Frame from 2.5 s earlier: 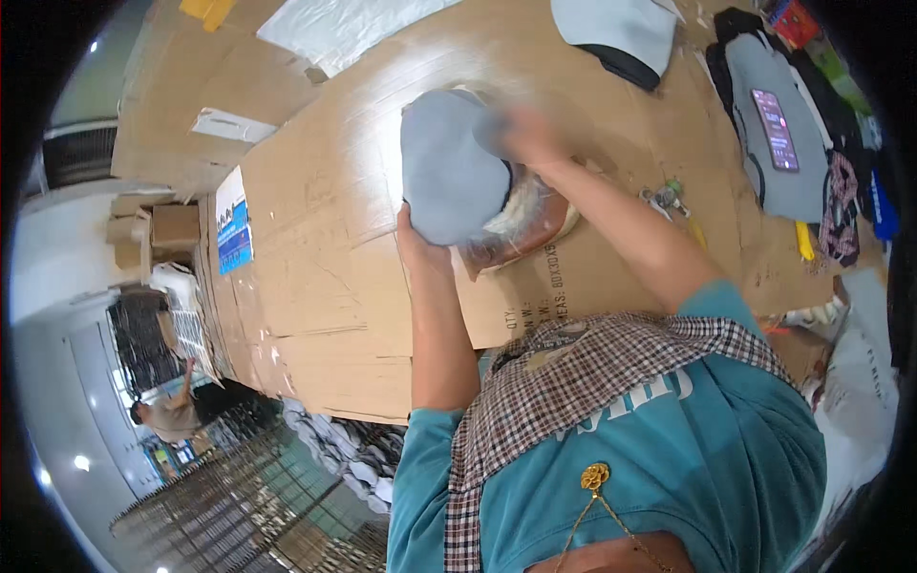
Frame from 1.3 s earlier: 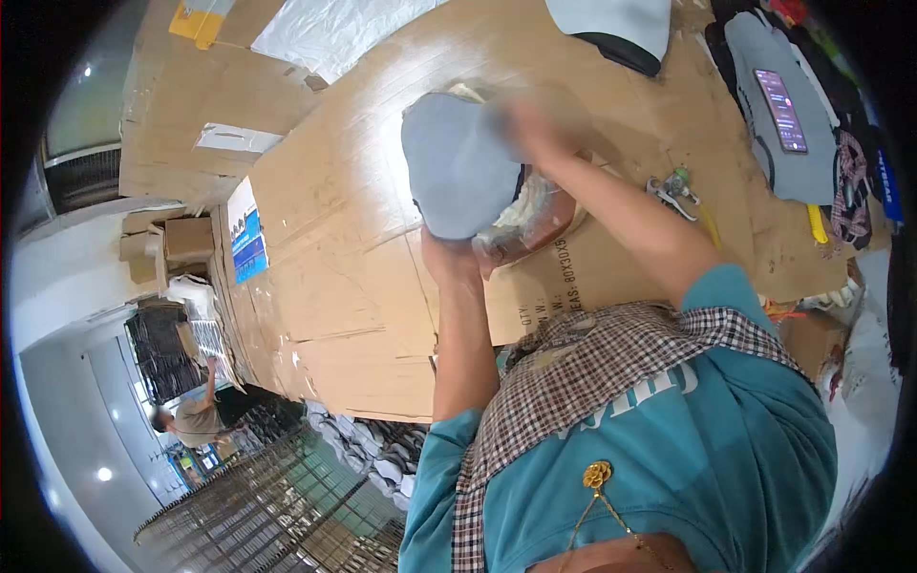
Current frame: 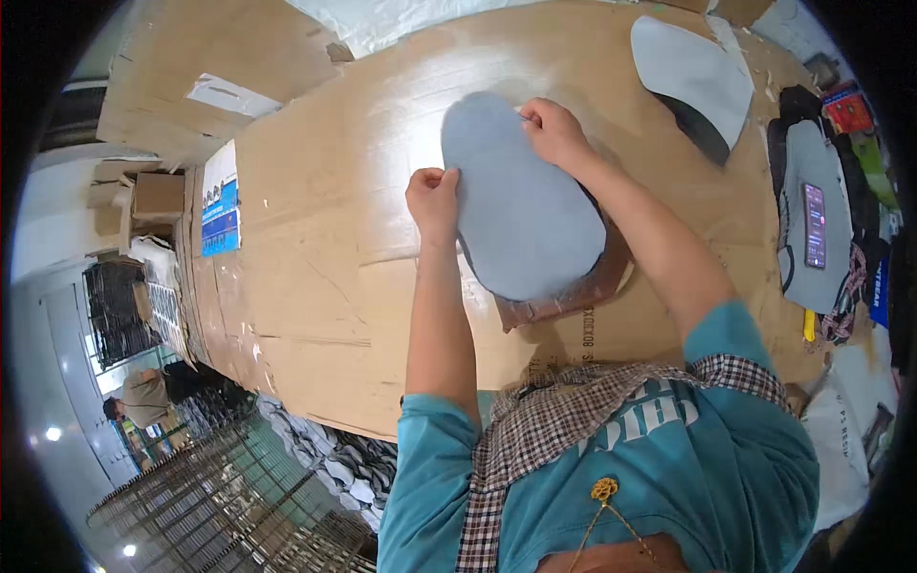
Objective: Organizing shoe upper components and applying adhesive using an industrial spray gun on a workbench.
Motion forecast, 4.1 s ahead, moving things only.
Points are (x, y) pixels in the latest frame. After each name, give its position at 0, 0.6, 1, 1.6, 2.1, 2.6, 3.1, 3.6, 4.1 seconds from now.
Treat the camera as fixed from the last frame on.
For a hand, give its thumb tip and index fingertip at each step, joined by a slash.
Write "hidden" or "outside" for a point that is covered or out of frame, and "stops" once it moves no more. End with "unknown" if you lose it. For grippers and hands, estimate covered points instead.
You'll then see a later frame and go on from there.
metal spray gun: (695, 300) (695, 300) (695, 300) (695, 300) (695, 300) (695, 300) (692, 289) (686, 286) (713, 420)
gray fabric shoe upper with black trim: (519, 201) (521, 197) (498, 222) (493, 240) (503, 217) (516, 197) (522, 205) stops
left hand: (454, 172)/(446, 179) (447, 198)/(450, 197) (455, 211)/(466, 213) (514, 265)/(524, 262) (464, 259)/(484, 258) (482, 213)/(476, 190) (456, 213)/(492, 206) (426, 277)/(429, 272) (378, 306)/(389, 312)
right hand: (526, 122)/(526, 116) (535, 111)/(539, 95) (542, 272)/(527, 235) (561, 261)/(547, 230) (540, 227)/(530, 202) (514, 190)/(500, 167) (683, 320)/(688, 290) (691, 323)/(698, 284) (695, 458)/(723, 421)

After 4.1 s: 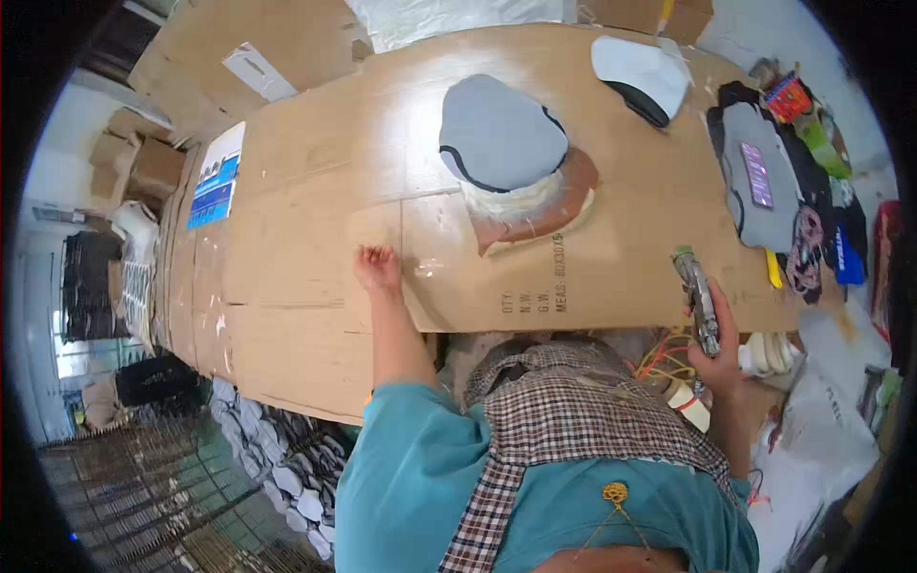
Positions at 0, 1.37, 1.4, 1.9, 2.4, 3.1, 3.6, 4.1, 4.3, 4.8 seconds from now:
metal spray gun: (698, 301) (628, 394) (636, 393) (770, 274) (819, 282) (824, 352) (763, 435) (808, 380) (816, 318) (826, 278)
left hand: (359, 246)/(368, 253) (336, 345)/(335, 340) (332, 353)/(331, 348) (355, 378)/(357, 377) (361, 374)/(351, 367) (375, 316)/(361, 306) (362, 302)/(352, 293) (343, 316)/(336, 311) (340, 321)/(332, 317) (394, 248)/(390, 242)
right hand: (692, 337)/(707, 283) (620, 424)/(645, 335) (633, 412)/(660, 316) (759, 310)/(753, 228) (807, 306)/(807, 253) (814, 378)/(819, 322) (750, 459)/(770, 395) (786, 428)/(818, 299) (807, 371)/(812, 258) (824, 334)/(821, 240)

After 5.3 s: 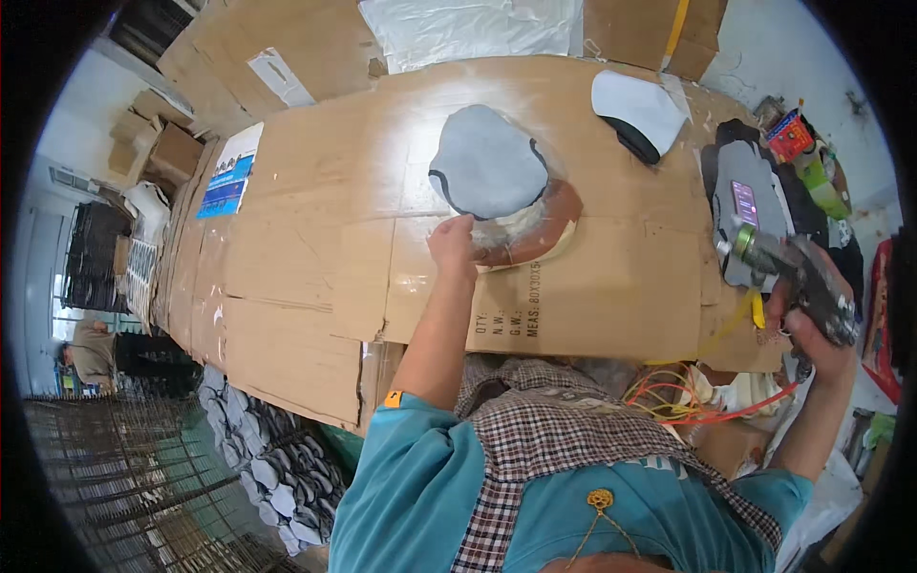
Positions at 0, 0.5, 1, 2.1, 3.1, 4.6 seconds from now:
metal spray gun: (795, 281) (781, 294) (699, 292) (562, 344) (541, 480) (765, 346)
gray fabric shoe upper with black trim: (487, 162) (487, 162) (487, 164) (259, 359) (304, 388) (310, 387)
left hand: (469, 214)/(466, 219) (470, 213)/(469, 219) (463, 205)/(457, 213) (296, 365)/(301, 363) (320, 363)/(327, 363) (328, 353)/(313, 352)
right hand: (793, 325)/(790, 248) (775, 330)/(775, 257) (690, 320)/(691, 272) (550, 369)/(557, 323) (523, 501)/(551, 453) (754, 374)/(761, 320)

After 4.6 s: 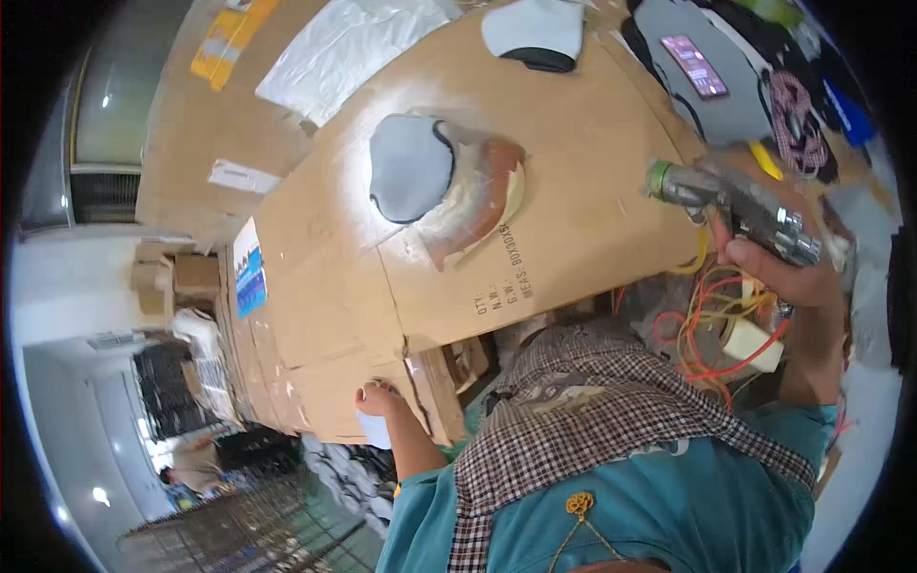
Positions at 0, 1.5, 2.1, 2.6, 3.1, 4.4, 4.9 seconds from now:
metal spray gun: (736, 208) (579, 315) (749, 194) (802, 101) (797, 132) (541, 182) (536, 223)
gray fabric shoe upper with black trim: (410, 168) (410, 168) (410, 168) (410, 168) (405, 166) (273, 348) (299, 382)
gray fabric shoe upper with black trim: hidden hidden hidden hidden hidden (300, 318) (342, 337)
left hand: (370, 384)/(359, 388) (383, 366)/(374, 367) (379, 343)/(372, 343) (397, 262)/(395, 259) (413, 220)/(416, 225) (262, 351)/(264, 354) (301, 400)/(304, 401)
right hand: (736, 254)/(716, 175) (581, 406)/(570, 195) (758, 303)/(696, 106) (821, 155)/(770, 34) (821, 191)/(765, 85) (549, 178)/(535, 148) (347, 299)/(342, 312)

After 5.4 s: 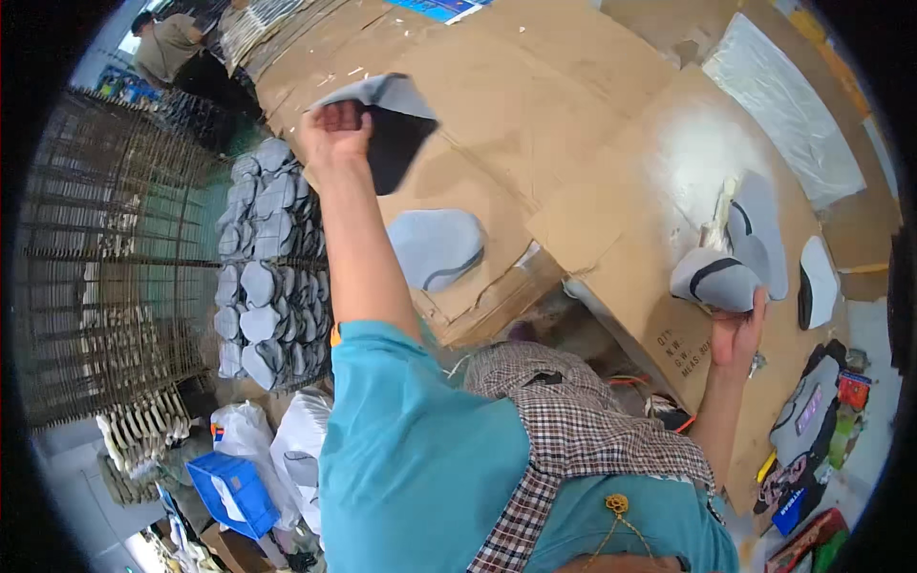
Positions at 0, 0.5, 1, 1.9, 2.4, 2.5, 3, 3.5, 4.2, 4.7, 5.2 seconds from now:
metal spray gun: (757, 362) (757, 362) (757, 362) (757, 362) (757, 362) (756, 369) (772, 401) (760, 522) (748, 543) (815, 496) (837, 483)
gray fabric shoe upper with black trim: (380, 122) (379, 181) (388, 183) stops
gray fabric shoe upper with black trim: (715, 281) (690, 275) (811, 256) (754, 255) (752, 238) (752, 238) (756, 237) stops
left hand: (316, 108)/(322, 107) (418, 189)/(425, 184) (687, 254)/(695, 264) (718, 249)/(716, 239) (714, 211)/(694, 192) (734, 217)/(722, 191) (762, 225)/(754, 205) (646, 212)/(643, 224) (587, 228)/(588, 228) (534, 231)/(536, 230) (586, 258)/(587, 255)
right hand: (762, 291)/(751, 272) (773, 284)/(759, 267) (847, 289)/(837, 263) (770, 292)/(763, 288) (771, 312)/(775, 310) (746, 357)/(759, 347) (744, 408)/(769, 392) (730, 526)/(756, 500) (717, 549)/(756, 522) (791, 504)/(819, 473) (814, 491)/(831, 461)

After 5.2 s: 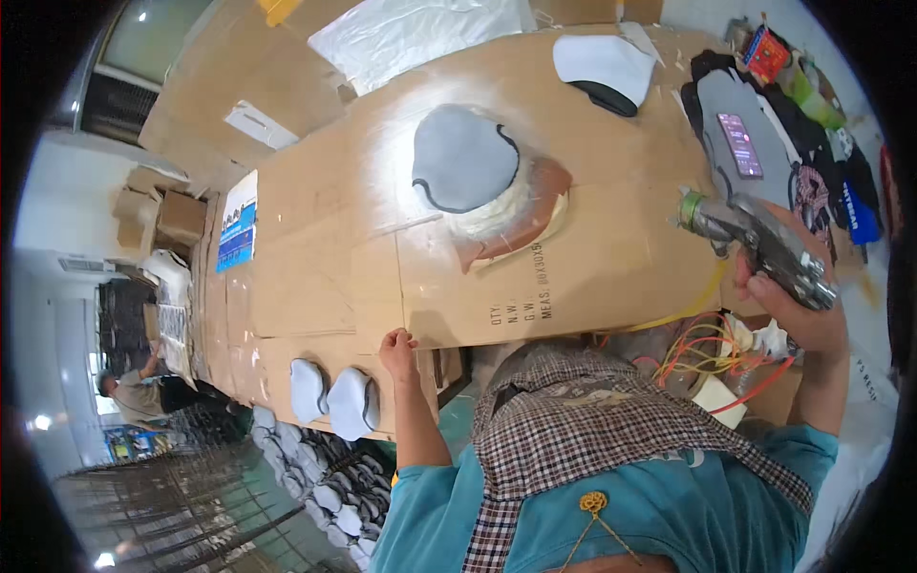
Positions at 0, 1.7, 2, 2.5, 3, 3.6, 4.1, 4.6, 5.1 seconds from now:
metal spray gun: (759, 246) (819, 249) (821, 258) (832, 185) (820, 188) (718, 261) (616, 306) (603, 361) (652, 405)
gray fabric shoe upper with black trim: (464, 158) (464, 158) (464, 158) (460, 158) (458, 157) (372, 237) (271, 289) (309, 321) (309, 321)
left hand: (401, 331)/(402, 328) (406, 329)/(405, 325) (406, 328)/(406, 324) (451, 217)/(452, 222) (455, 203)/(455, 213) (305, 264)/(311, 263) (281, 317)/(287, 312) (390, 267)/(393, 267) (481, 221)/(460, 225)
right hand: (755, 288)/(745, 205) (809, 323)/(805, 194) (816, 319)/(806, 193) (835, 244)/(826, 158) (818, 225)/(801, 150) (711, 294)/(705, 250) (581, 351)/(588, 312) (544, 412)/(561, 342) (592, 440)/(621, 383)

